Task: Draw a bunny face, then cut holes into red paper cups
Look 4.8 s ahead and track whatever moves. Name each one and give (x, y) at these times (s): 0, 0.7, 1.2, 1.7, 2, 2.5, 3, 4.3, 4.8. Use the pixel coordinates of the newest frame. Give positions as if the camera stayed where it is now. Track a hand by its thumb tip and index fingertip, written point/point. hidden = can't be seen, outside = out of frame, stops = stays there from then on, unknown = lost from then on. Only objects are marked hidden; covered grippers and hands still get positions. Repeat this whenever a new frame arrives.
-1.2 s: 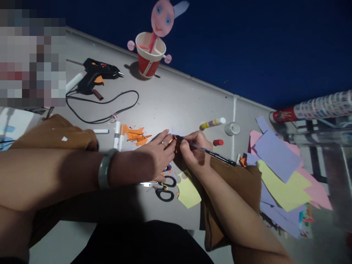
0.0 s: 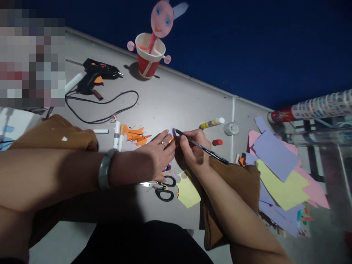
black pen: (202, 147) (202, 147) (203, 148) (204, 149) (206, 150) (209, 150) (217, 147) (209, 146) (207, 146)
left hand: (165, 180)/(173, 148) (165, 180)/(174, 148) (165, 179)/(173, 148) (165, 180)/(173, 148) (165, 180)/(172, 149) (166, 179)/(172, 149) (169, 178)/(175, 147) (172, 176)/(174, 144) (173, 176)/(174, 144)
right hand: (182, 136)/(183, 136) (183, 137)/(183, 137) (183, 137)/(184, 139) (185, 138)/(186, 141) (186, 139)/(187, 142) (188, 140)/(189, 144) (194, 134)/(196, 137) (188, 135)/(190, 135) (187, 134)/(189, 135)

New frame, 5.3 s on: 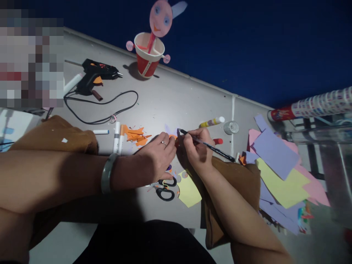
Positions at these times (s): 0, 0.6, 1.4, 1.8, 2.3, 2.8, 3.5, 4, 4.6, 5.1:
right hand: (187, 134)/(188, 135) (187, 135)/(188, 137) (187, 137)/(189, 139) (187, 137)/(189, 140) (187, 138)/(188, 141) (186, 139)/(188, 143) (188, 134)/(189, 135) stops

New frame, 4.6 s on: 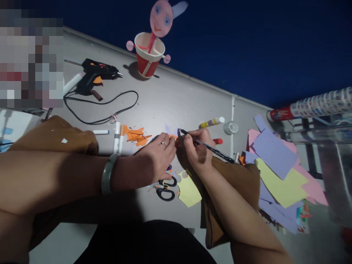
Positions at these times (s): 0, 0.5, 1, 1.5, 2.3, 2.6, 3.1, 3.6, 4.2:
black pen: (207, 146) (207, 146) (207, 147) (207, 148) (207, 150) (208, 149) (208, 150) (209, 151) (219, 151)
right hand: (188, 134)/(189, 136) (188, 135)/(189, 136) (188, 136)/(189, 137) (189, 137)/(189, 139) (188, 139)/(190, 142) (188, 139)/(190, 142) (188, 140)/(190, 143) (188, 141)/(189, 144) (198, 136)/(199, 139)

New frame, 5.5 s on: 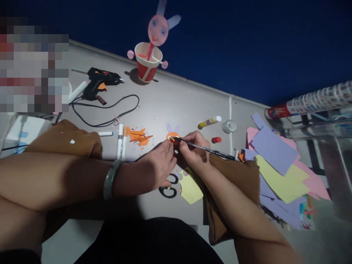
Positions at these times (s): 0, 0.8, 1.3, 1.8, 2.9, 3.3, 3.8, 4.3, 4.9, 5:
black pen: (203, 148) (202, 149) (200, 150) (199, 149) (201, 148) (201, 149) (201, 149) (213, 150) (208, 149) (208, 150)
right hand: (181, 140)/(184, 142) (180, 141)/(182, 143) (179, 142)/(182, 143) (178, 142)/(181, 142) (180, 141)/(183, 142) (181, 140)/(183, 142) (180, 141)/(183, 143) (189, 138)/(192, 139) (188, 141)/(191, 143) (187, 141)/(190, 143)

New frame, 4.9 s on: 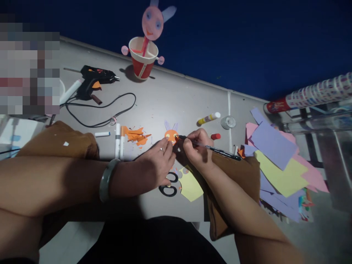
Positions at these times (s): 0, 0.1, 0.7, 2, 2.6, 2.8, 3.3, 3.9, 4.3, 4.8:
black pen: (208, 147) (208, 147) (206, 147) (209, 146) (210, 145) (212, 149) (202, 147) stops
right hand: (187, 139)/(190, 140) (186, 139)/(189, 140) (186, 137)/(189, 140) (188, 137)/(191, 141) (190, 137)/(192, 141) (190, 137)/(193, 140) (182, 138)/(184, 139) stops

